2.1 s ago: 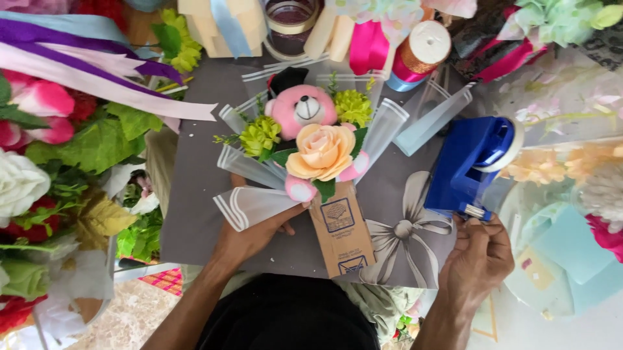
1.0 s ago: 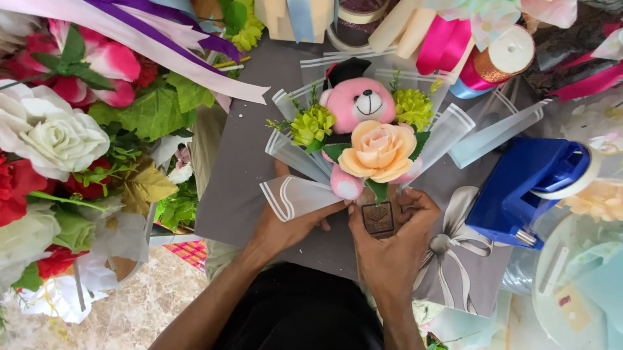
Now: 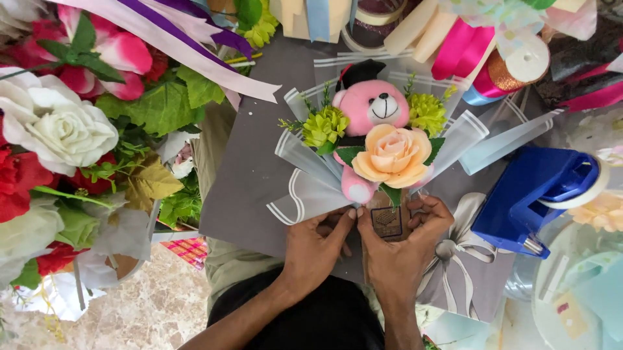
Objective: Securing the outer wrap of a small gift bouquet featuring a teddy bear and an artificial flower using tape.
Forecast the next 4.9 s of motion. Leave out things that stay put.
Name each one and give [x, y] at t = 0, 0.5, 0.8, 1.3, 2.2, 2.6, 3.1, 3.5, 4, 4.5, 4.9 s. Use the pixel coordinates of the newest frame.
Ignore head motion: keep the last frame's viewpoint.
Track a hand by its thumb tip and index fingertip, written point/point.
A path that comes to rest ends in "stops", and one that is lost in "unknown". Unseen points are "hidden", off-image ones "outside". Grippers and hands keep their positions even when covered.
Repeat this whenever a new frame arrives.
left hand: [353, 213]/[357, 217] [356, 206]/[358, 219] [357, 204]/[357, 233] [358, 203]/[354, 235] [353, 209]/[352, 234] [352, 209]/[352, 231] [351, 209]/[353, 231] [348, 212]/[348, 235] [350, 208]/[347, 229] [350, 208]/[347, 229] [353, 206]/[344, 238]
right hand: [363, 209]/[420, 202] [362, 211]/[418, 201] [365, 211]/[419, 204] [398, 218]/[403, 215] [372, 225]/[387, 204] [370, 229]/[378, 219] [361, 231]/[372, 216] [356, 229]/[371, 215] [351, 227]/[359, 226] [349, 229]/[358, 229] [349, 227]/[356, 237]

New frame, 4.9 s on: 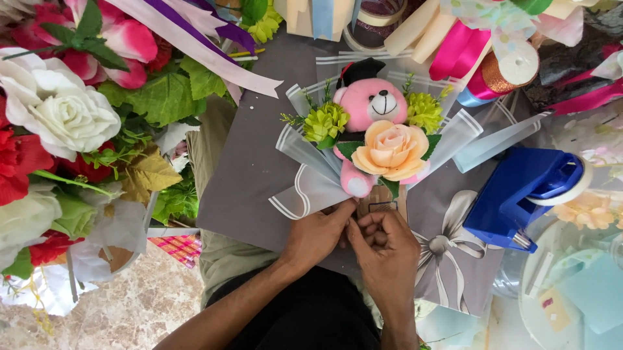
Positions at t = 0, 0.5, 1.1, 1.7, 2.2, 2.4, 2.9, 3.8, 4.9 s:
left hand: [354, 199]/[345, 230] [356, 198]/[350, 232] [354, 199]/[350, 225] [354, 200]/[353, 232] [355, 201]/[357, 214] [358, 198]/[353, 212] [357, 200]/[360, 211] stops
right hand: [350, 220]/[357, 230] [359, 227]/[365, 231] [355, 223]/[357, 227] [364, 227]/[366, 233] [381, 201]/[376, 204] [383, 202]/[376, 206] [377, 201]/[371, 203] [372, 199]/[370, 198] [368, 197]/[369, 203]

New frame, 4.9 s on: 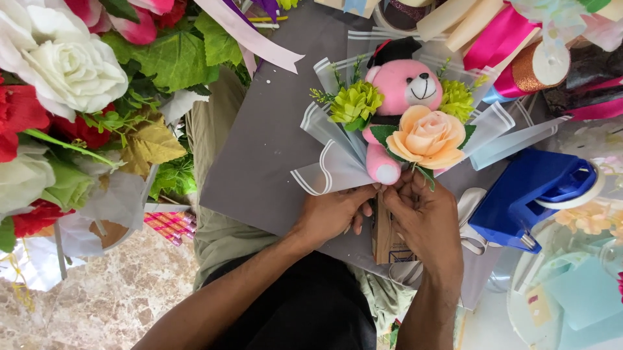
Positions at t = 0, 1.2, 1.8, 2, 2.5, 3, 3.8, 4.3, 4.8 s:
right hand: [387, 188]/[387, 194] [392, 189]/[394, 195] [390, 189]/[392, 192] [390, 189]/[394, 193] [389, 188]/[393, 192] [390, 188]/[393, 191] [394, 187]/[414, 190] [396, 186]/[401, 187] [396, 188]/[398, 193]

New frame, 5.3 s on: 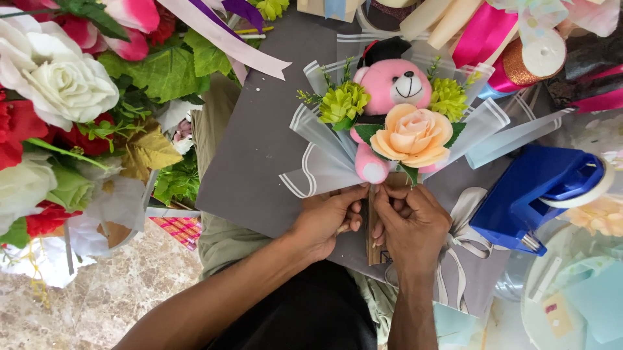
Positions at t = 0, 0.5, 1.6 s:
pink teddy bear bouquet with peach rose: [395, 141] [396, 141] [396, 163]
left hand: [369, 187]/[360, 198] [365, 184]/[361, 197] [369, 230]/[352, 206]
right hand: [379, 187]/[382, 196] [381, 188]/[390, 184] [370, 234]/[429, 231]

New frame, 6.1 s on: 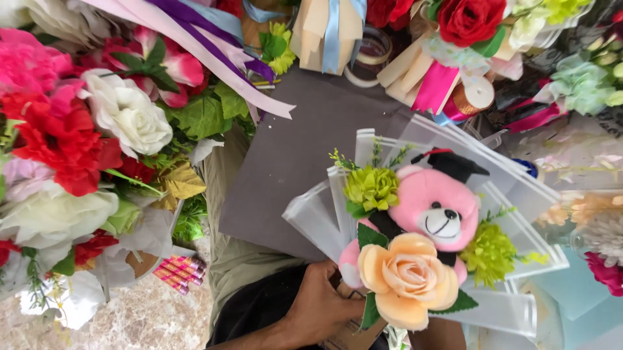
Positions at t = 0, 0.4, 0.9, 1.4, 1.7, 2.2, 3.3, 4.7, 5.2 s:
pink teddy bear bouquet with peach rose: [414, 248] [409, 219] [396, 174] [422, 181] [437, 182] [426, 184] [412, 187] [410, 192] [401, 192]
left hand: [379, 301]/[373, 276] [383, 272]/[378, 248] [400, 232]/[387, 214] [346, 222]/[360, 218] [363, 224]/[362, 192] [360, 211]/[365, 200] [356, 208]/[363, 209] [367, 204]/[377, 196] [370, 203]/[380, 190]
right hand: outside/[420, 318] [437, 304]/[398, 249] [398, 233]/[384, 222] [421, 232]/[401, 219] [430, 228]/[411, 209] [424, 232]/[407, 219] [408, 239]/[408, 207] [397, 241]/[409, 213] [381, 229]/[389, 211]

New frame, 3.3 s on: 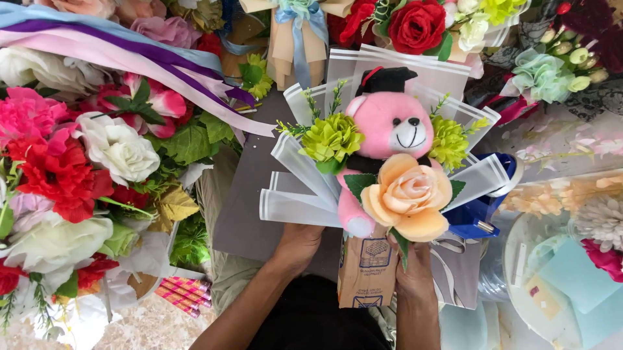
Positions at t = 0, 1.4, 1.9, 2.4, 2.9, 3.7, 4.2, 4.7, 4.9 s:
pink teddy bear bouquet with peach rose: [389, 185] [389, 190] [385, 192] [386, 192] [387, 190] [391, 200] [419, 206] [426, 275] [418, 271]
left hand: [337, 209]/[344, 210] [344, 204]/[352, 195] [344, 202]/[352, 189] [342, 205]/[350, 188] [344, 238]/[347, 235] [361, 236]/[358, 238] [377, 245]/[375, 232] [338, 270]/[347, 260] [330, 275]/[333, 265]
right hand: [391, 235]/[391, 205] [386, 240]/[396, 211] [377, 232]/[383, 214] [379, 233]/[386, 209] [379, 233]/[380, 216] [580, 208]/[564, 193] unknown

